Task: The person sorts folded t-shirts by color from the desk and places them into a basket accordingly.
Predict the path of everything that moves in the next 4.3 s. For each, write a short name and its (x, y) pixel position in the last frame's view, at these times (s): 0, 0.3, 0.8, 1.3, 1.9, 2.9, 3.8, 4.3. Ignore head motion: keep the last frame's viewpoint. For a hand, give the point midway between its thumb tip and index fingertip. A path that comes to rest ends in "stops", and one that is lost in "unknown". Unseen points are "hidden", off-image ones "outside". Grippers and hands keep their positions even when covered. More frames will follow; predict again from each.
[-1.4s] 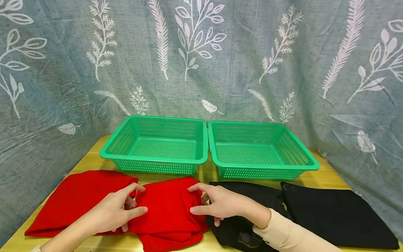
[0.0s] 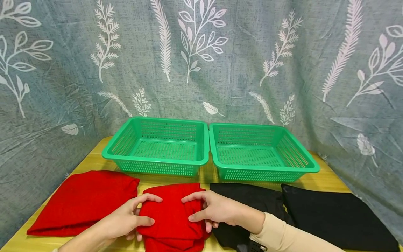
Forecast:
small folded red t-shirt: (173, 216) (173, 214) (172, 205) (174, 195) (172, 177) (166, 147) (164, 136) (165, 138)
left hand: (166, 207) (165, 205) (163, 194) (162, 184) (161, 167) (159, 138) (159, 129) (159, 132)
right hand: (189, 207) (192, 205) (195, 195) (197, 183) (197, 166) (189, 137) (183, 128) (181, 129)

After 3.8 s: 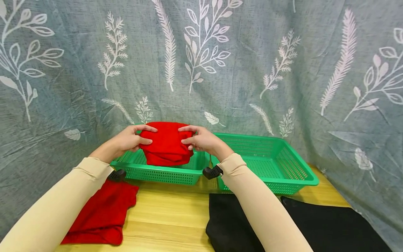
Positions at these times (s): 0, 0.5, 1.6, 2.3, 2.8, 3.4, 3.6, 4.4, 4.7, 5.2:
small folded red t-shirt: (166, 143) (167, 145) (165, 157) stops
left hand: (161, 136) (160, 139) (159, 150) (156, 152) (151, 154) (130, 165) (116, 175) (77, 200) (73, 207) (77, 207)
right hand: (185, 135) (183, 137) (185, 148) (183, 156) (177, 159) (159, 179) (152, 185) (131, 207) (127, 213) (128, 220)

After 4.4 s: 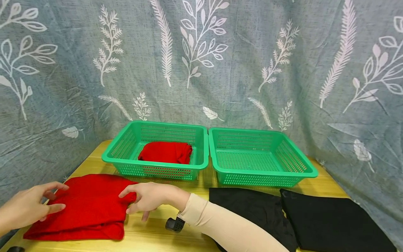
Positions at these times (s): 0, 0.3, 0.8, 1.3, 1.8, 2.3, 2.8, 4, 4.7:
larger folded red t-shirt: (87, 207) (87, 207) (88, 208) (99, 213) (121, 216) (140, 218) (151, 220) (147, 220) (144, 219)
left hand: (77, 198) (73, 204) (78, 204) (90, 204) (107, 205) (122, 207) (130, 201) (134, 199) (137, 200)
right hand: (131, 203) (127, 210) (128, 216) (139, 220) (154, 223) (171, 225) (183, 221) (169, 204) (161, 204)

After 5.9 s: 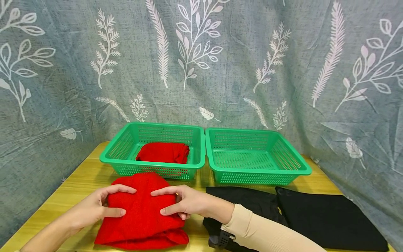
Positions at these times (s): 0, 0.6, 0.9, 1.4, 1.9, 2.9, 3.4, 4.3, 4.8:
larger folded red t-shirt: (142, 211) (145, 202) (147, 192) (153, 173) (162, 156) (168, 138) (169, 136) (167, 146) (168, 149)
left hand: (138, 198) (139, 188) (140, 180) (146, 160) (154, 144) (162, 127) (162, 125) (152, 131) (159, 132)
right hand: (162, 201) (167, 193) (171, 184) (179, 166) (188, 150) (190, 131) (190, 129) (188, 137) (191, 139)

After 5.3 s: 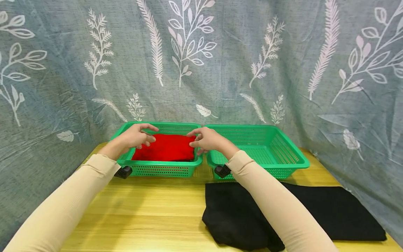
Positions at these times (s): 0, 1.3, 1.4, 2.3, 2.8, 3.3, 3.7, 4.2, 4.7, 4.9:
loosely folded black t-shirt: (241, 216) (241, 216) (241, 216) (241, 216) (236, 219) (225, 220) (226, 220) (228, 221) stops
left hand: (164, 135) (198, 162) (202, 167) (221, 211) (210, 210) (201, 209) (200, 206) (205, 207) (209, 210) (212, 213)
right hand: (193, 140) (225, 158) (230, 160) (262, 204) (252, 208) (246, 209) (259, 205) (253, 203) (244, 210) (242, 210)

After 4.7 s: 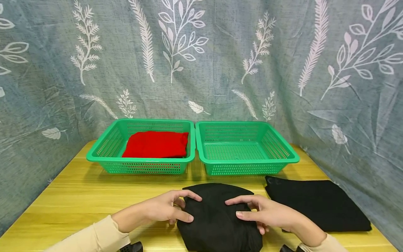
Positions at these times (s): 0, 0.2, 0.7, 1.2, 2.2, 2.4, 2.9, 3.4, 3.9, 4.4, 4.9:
loosely folded black t-shirt: (219, 218) (218, 218) (218, 219) (218, 219) (221, 216) (222, 214) (228, 206) (235, 187) (239, 168) (240, 148) (240, 140)
left hand: (201, 207) (204, 209) (206, 212) (205, 211) (209, 207) (210, 204) (214, 192) (220, 174) (225, 154) (228, 136) (229, 130)
right hand: (236, 205) (234, 206) (234, 208) (233, 209) (238, 204) (240, 201) (246, 188) (252, 170) (257, 151) (256, 133) (255, 125)

